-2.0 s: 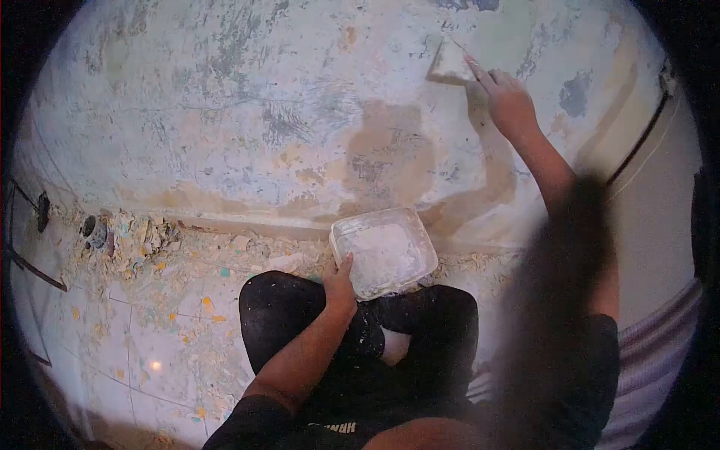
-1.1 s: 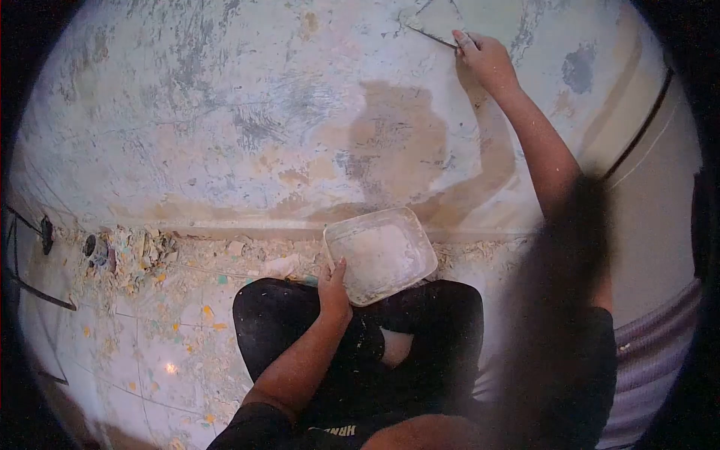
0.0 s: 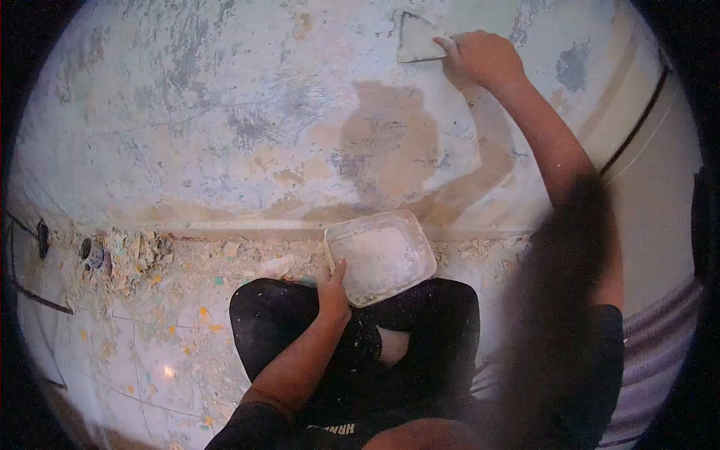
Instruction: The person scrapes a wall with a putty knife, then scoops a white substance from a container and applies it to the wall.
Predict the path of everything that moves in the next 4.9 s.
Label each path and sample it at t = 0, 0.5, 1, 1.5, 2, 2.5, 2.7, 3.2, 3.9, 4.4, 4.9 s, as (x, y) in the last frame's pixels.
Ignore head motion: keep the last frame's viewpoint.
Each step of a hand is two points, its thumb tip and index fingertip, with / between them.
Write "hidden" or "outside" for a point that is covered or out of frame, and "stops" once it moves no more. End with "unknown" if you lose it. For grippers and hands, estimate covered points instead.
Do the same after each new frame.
metal putty knife: (423, 42) (407, 39) (413, 38) (424, 40) (447, 82) (392, 267) (391, 273) (383, 284) (392, 279) (440, 173) (404, 53)
clear plastic container of putty: (380, 256) (380, 256) (377, 253) (377, 254) (377, 250) (392, 253) (396, 255) (398, 260) (399, 260) (383, 257) (388, 258)
left hand: (342, 261)/(342, 255) (341, 260)/(342, 253) (337, 258)/(337, 250) (338, 259)/(339, 251) (332, 253)/(337, 248) (343, 252)/(353, 250) (352, 253)/(358, 251) (355, 254)/(361, 252) (357, 255)/(363, 252) (346, 256)/(347, 252) (349, 256)/(352, 250)
right hand: (440, 42)/(463, 50) (427, 41)/(448, 46) (430, 39)/(452, 46) (442, 42)/(460, 50) (463, 90)/(472, 96) (412, 279)/(410, 261) (408, 287)/(407, 268) (399, 297)/(402, 288) (406, 295)/(406, 282) (437, 215)/(438, 200) (432, 94)/(428, 73)

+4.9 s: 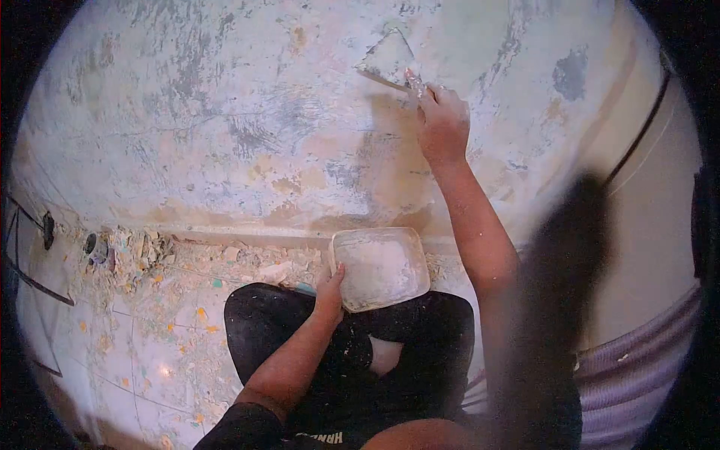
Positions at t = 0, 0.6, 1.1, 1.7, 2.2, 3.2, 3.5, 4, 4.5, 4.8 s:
metal putty knife: (394, 65) (389, 69) (418, 60) (419, 61) (416, 60) (419, 65) (421, 70) (419, 66) (415, 62) (420, 121)
right hand: (421, 105)/(417, 85) (413, 111)/(408, 88) (419, 83)/(407, 92) (420, 85)/(405, 93) (418, 86)/(405, 96) (422, 88)/(406, 98) (421, 93)/(407, 100) (420, 90)/(407, 97) (416, 89)/(405, 100) (426, 152)/(415, 159)

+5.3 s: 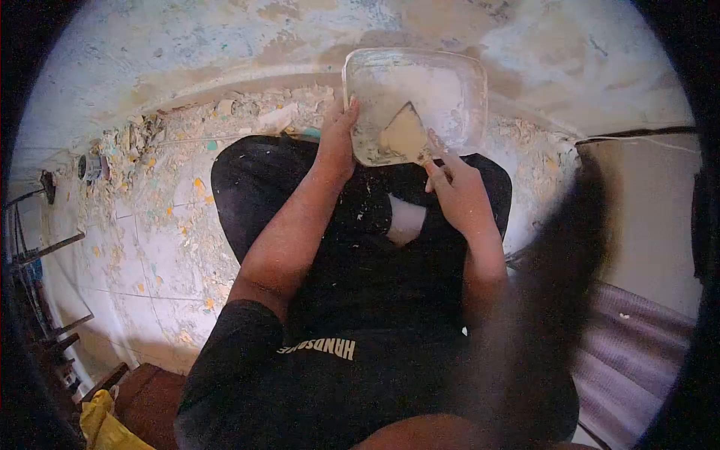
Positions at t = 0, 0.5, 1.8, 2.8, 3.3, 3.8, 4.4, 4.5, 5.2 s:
clear plastic container of putty: (416, 107) (426, 118) stops
left hand: (355, 98)/(363, 92) (371, 106)/(376, 100) stops
right hand: (430, 164)/(432, 147) (424, 171)/(424, 172) (435, 170)/(428, 151) unknown

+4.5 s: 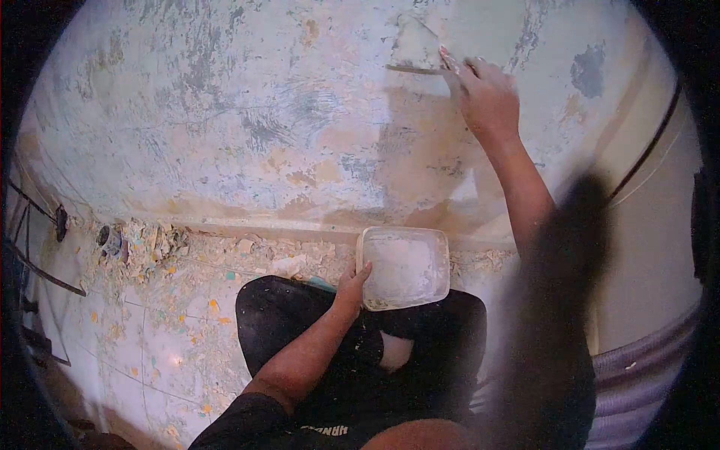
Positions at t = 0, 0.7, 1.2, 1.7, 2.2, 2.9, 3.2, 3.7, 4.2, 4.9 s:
metal putty knife: (421, 49) (417, 44) (436, 43) (433, 53) (432, 54) (441, 57) (427, 47) (426, 44) (422, 48) (430, 52)
right hand: (462, 81)/(456, 64) (465, 69)/(446, 45) (482, 72)/(458, 47) (480, 83)/(464, 62) (477, 79)/(457, 56) (490, 83)/(470, 58) (477, 78)/(464, 59) (477, 75)/(457, 51) (475, 76)/(448, 50) (476, 73)/(458, 54)

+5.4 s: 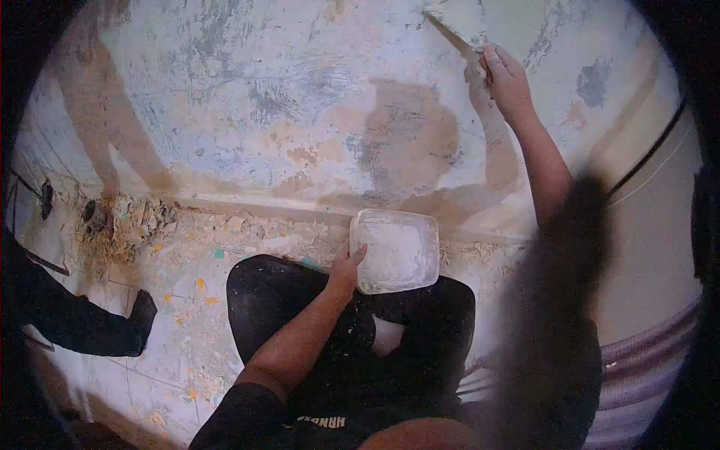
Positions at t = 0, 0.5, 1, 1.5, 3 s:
metal putty knife: (465, 32) (472, 29) (469, 29) (477, 36) (375, 299)
clear plastic container of putty: (395, 251) (395, 251) (395, 251) (394, 251) (380, 260)
left hand: (365, 245)/(365, 238) (364, 246)/(362, 235) (363, 245)/(364, 239) (363, 245)/(364, 240) (350, 245)/(357, 248)
right hand: (485, 50)/(476, 53) (493, 51)/(489, 48) (490, 43)/(489, 42) (498, 47)/(496, 42) (399, 326)/(393, 314)

